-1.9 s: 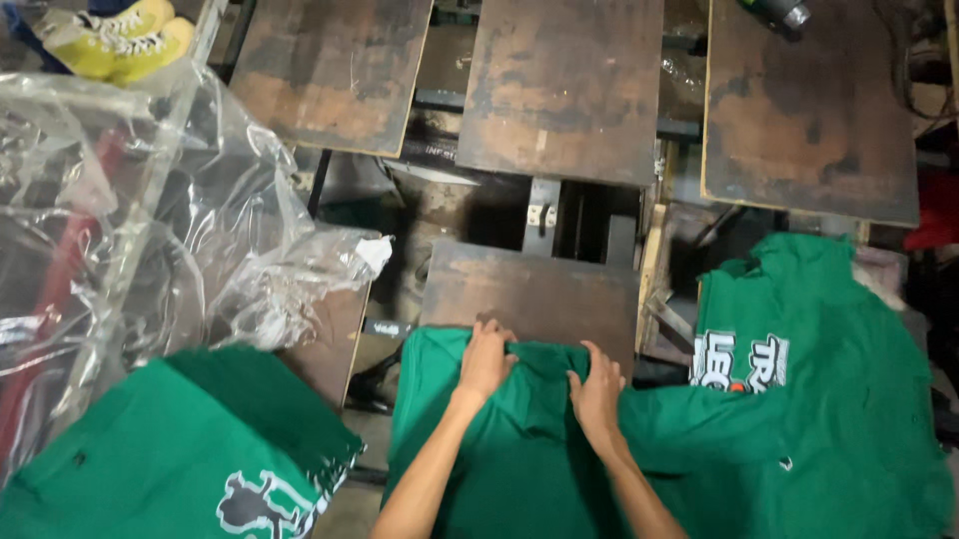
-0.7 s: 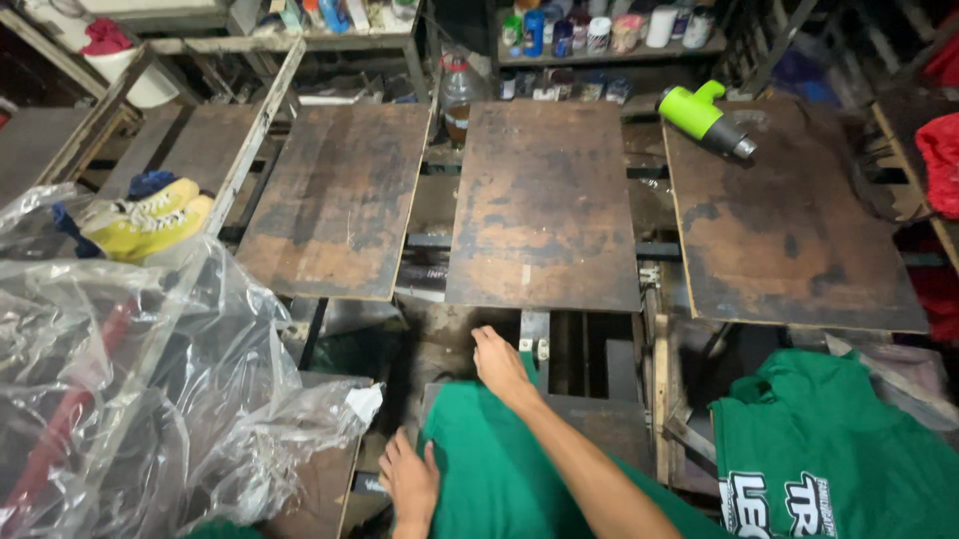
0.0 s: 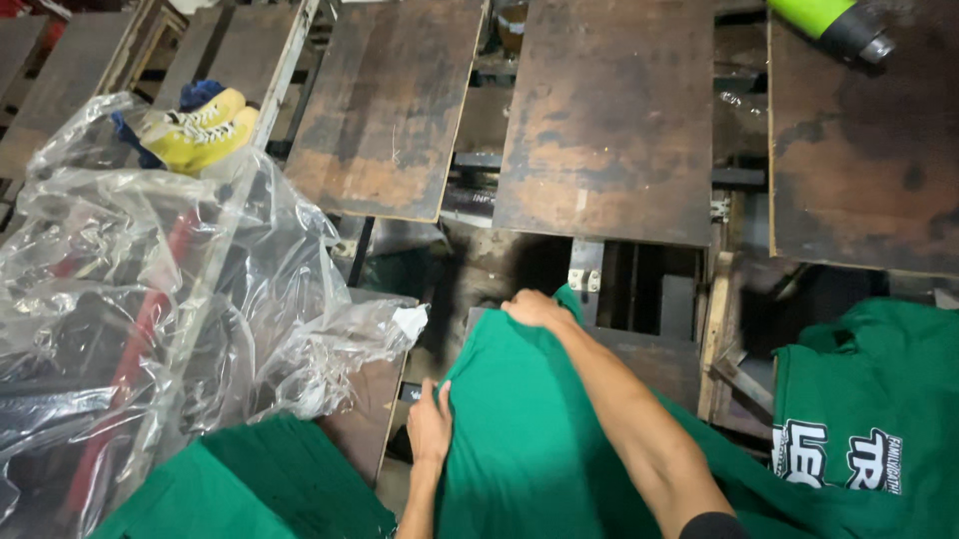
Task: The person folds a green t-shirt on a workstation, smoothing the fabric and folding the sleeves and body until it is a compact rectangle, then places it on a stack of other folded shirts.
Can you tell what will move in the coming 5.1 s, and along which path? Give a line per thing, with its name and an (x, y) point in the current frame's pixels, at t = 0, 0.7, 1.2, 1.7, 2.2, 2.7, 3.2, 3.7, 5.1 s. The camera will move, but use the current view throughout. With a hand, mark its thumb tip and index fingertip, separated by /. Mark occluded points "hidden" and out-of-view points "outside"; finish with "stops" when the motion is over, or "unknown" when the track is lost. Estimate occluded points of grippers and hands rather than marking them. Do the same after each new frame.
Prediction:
green t-shirt: (577, 472) (619, 517) outside outside outside outside outside outside (669, 514)
left hand: (448, 385)/(440, 392) (445, 444)/(427, 452) (434, 459)/(408, 470) (411, 512)/(413, 528) outside outside outside outside (705, 370)/(713, 350)
right hand: (501, 306)/(512, 316) (473, 442)/(471, 431) outside/(458, 534) outside outside outside outside outside (884, 410)/(888, 396)

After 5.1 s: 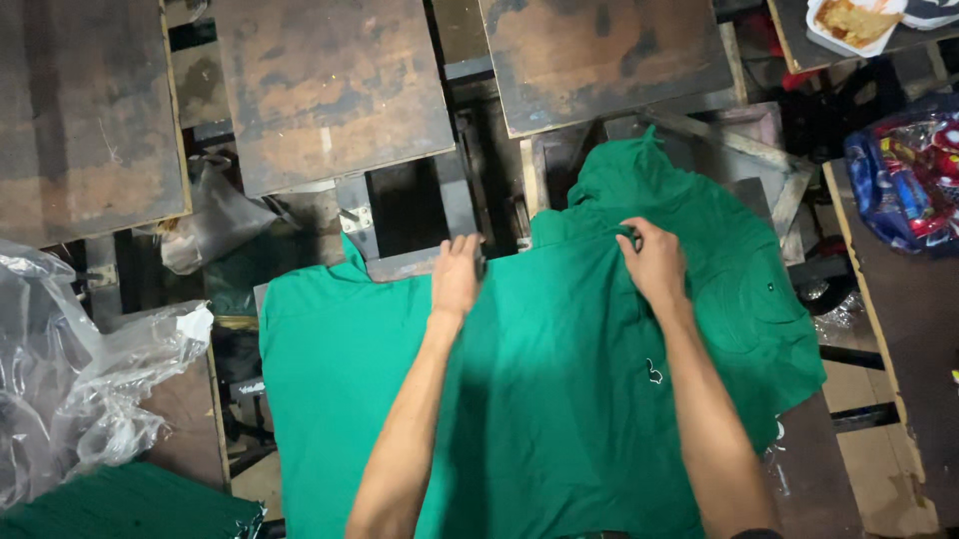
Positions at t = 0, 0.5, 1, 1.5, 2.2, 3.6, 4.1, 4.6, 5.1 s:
green t-shirt: (479, 397) (484, 400) (462, 398) (472, 415) (461, 427) (436, 403) (439, 397) (451, 392) (461, 385)
left hand: (481, 262)/(480, 242) (443, 281)/(438, 261) (629, 532)/(634, 503) (643, 518)/(647, 507) outside (303, 468)/(311, 464) (270, 459)/(271, 445) (421, 482)/(440, 454) (439, 446)/(443, 442)
right hand: (619, 241)/(621, 228) (625, 240)/(635, 221) (657, 453)/(678, 447) (678, 461)/(690, 459) (680, 499)/(701, 482) (395, 477)/(396, 470) (404, 448)/(416, 431) (558, 486)/(545, 458) (667, 516)/(657, 488)

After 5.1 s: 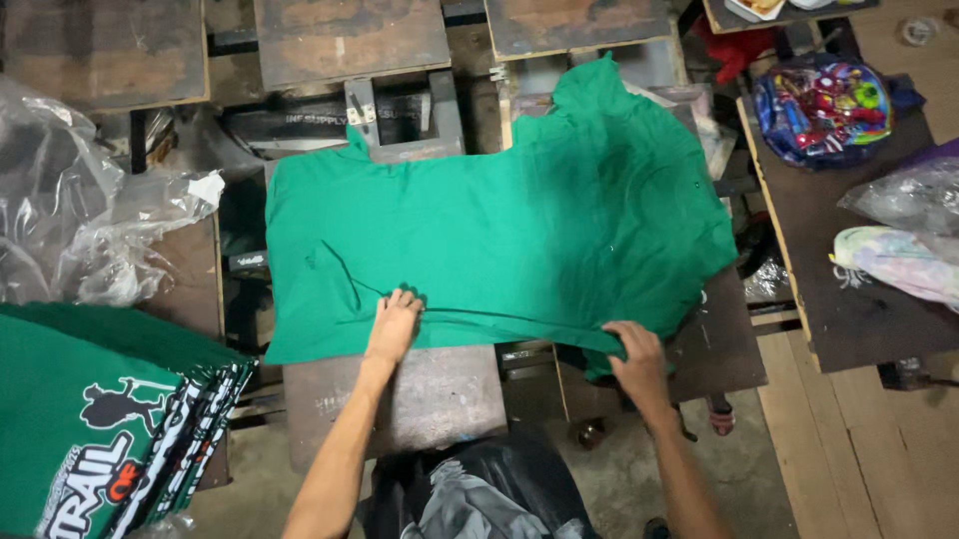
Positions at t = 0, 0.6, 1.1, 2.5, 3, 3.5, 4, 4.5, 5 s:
green t-shirt: (442, 252) (450, 237) (434, 239) (419, 250) (422, 254) (425, 252) (433, 249) (434, 247) (425, 251)
left hand: (418, 313)/(422, 312) (411, 285)/(410, 282) (333, 292)/(343, 258) (275, 346)/(264, 339) (263, 357)/(257, 350) (403, 358)/(409, 331) (438, 365)/(438, 332) (438, 366)/(438, 331) (422, 366)/(421, 330)
right hand: (611, 361)/(603, 329) (611, 264)/(612, 257) (585, 262)/(592, 246) (393, 340)/(387, 335) (407, 355)/(400, 351) (521, 311)/(527, 321) (560, 295)/(564, 304) (603, 286)/(611, 307) (659, 318)/(664, 318)

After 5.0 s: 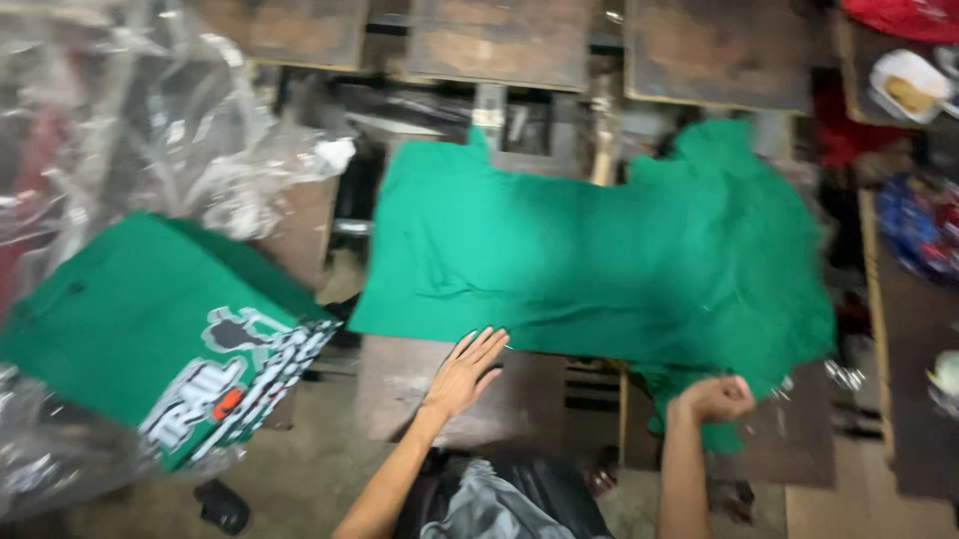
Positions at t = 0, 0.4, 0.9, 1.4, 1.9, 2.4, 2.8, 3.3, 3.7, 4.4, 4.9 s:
green t-shirt: (532, 262) (507, 247) (513, 251) (507, 248) (491, 258) (499, 257) (509, 252) (543, 256) (530, 272) (519, 279) (526, 283)
left hand: (502, 371)/(510, 336) (387, 254)/(409, 224) (417, 236)/(420, 220) (409, 219)/(409, 210) (358, 287)/(370, 281) (412, 286)/(398, 253) (406, 279)/(385, 250) (404, 171)/(393, 141) (407, 173)/(400, 166) (385, 229)/(383, 219) (390, 250)/(380, 243)
right hand: (738, 384)/(741, 386) (444, 306)/(435, 275) (479, 244)/(482, 235) (462, 244)/(467, 235) (449, 317)/(438, 309) (429, 309)/(437, 273) (443, 309)/(454, 272) (510, 180)/(509, 157) (502, 196)/(507, 188) (500, 259)/(496, 252) (511, 274)/(501, 260)

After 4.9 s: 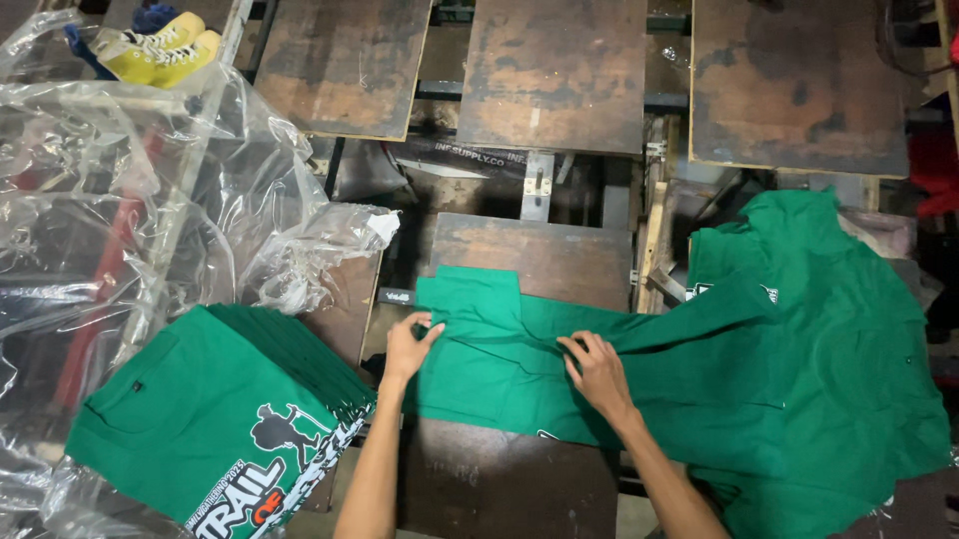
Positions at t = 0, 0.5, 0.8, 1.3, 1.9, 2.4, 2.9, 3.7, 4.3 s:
left hand: (442, 326)/(432, 317) (445, 301)/(433, 292) (438, 302)/(431, 295) (412, 380)/(429, 380) (631, 347)/(630, 317) (637, 346)/(639, 335) (646, 372)/(649, 364) (589, 301)/(581, 284) (432, 281)/(430, 269)
right hand: (568, 358)/(558, 342) (536, 348)/(536, 331) (506, 307)/(516, 307) (553, 399)/(533, 387) (737, 293)/(727, 264) (755, 297)/(758, 288) (796, 407)/(789, 388) (760, 322)/(766, 306) (519, 296)/(519, 286)

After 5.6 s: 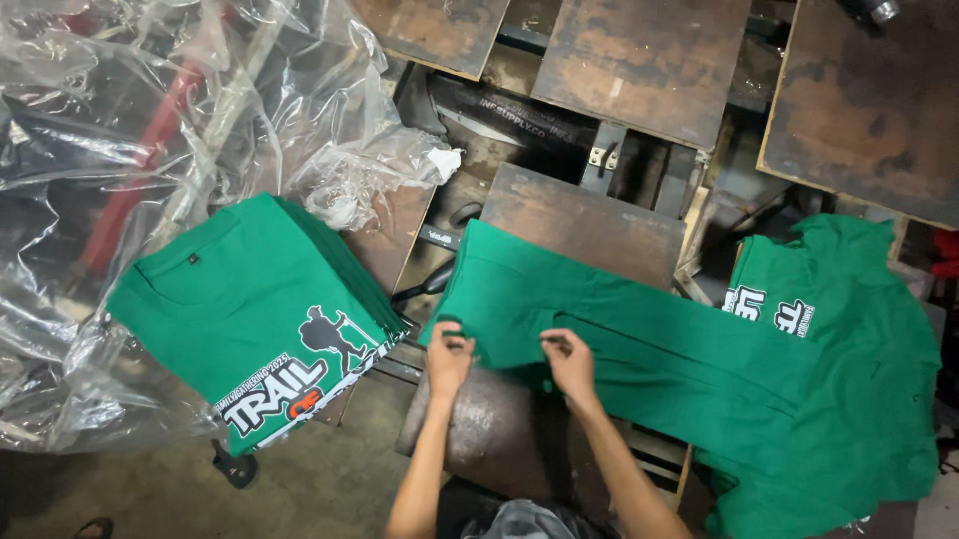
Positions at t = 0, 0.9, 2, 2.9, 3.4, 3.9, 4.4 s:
green t-shirt: (614, 344) (614, 344) (623, 353) (660, 363) (666, 359) (710, 381) (716, 390)
left hand: (470, 342)/(456, 327) (470, 304)/(456, 291) (534, 370)/(540, 342) (777, 364)/(802, 333) (786, 372)/(787, 352) (848, 388)/(850, 385) (809, 401)/(824, 405)
right hand: (542, 346)/(542, 335) (554, 302)/(561, 305) (634, 406)/(640, 387) (784, 454)/(792, 467) (780, 460)/(783, 463) (823, 492)/(821, 493) (835, 492)/(834, 494)

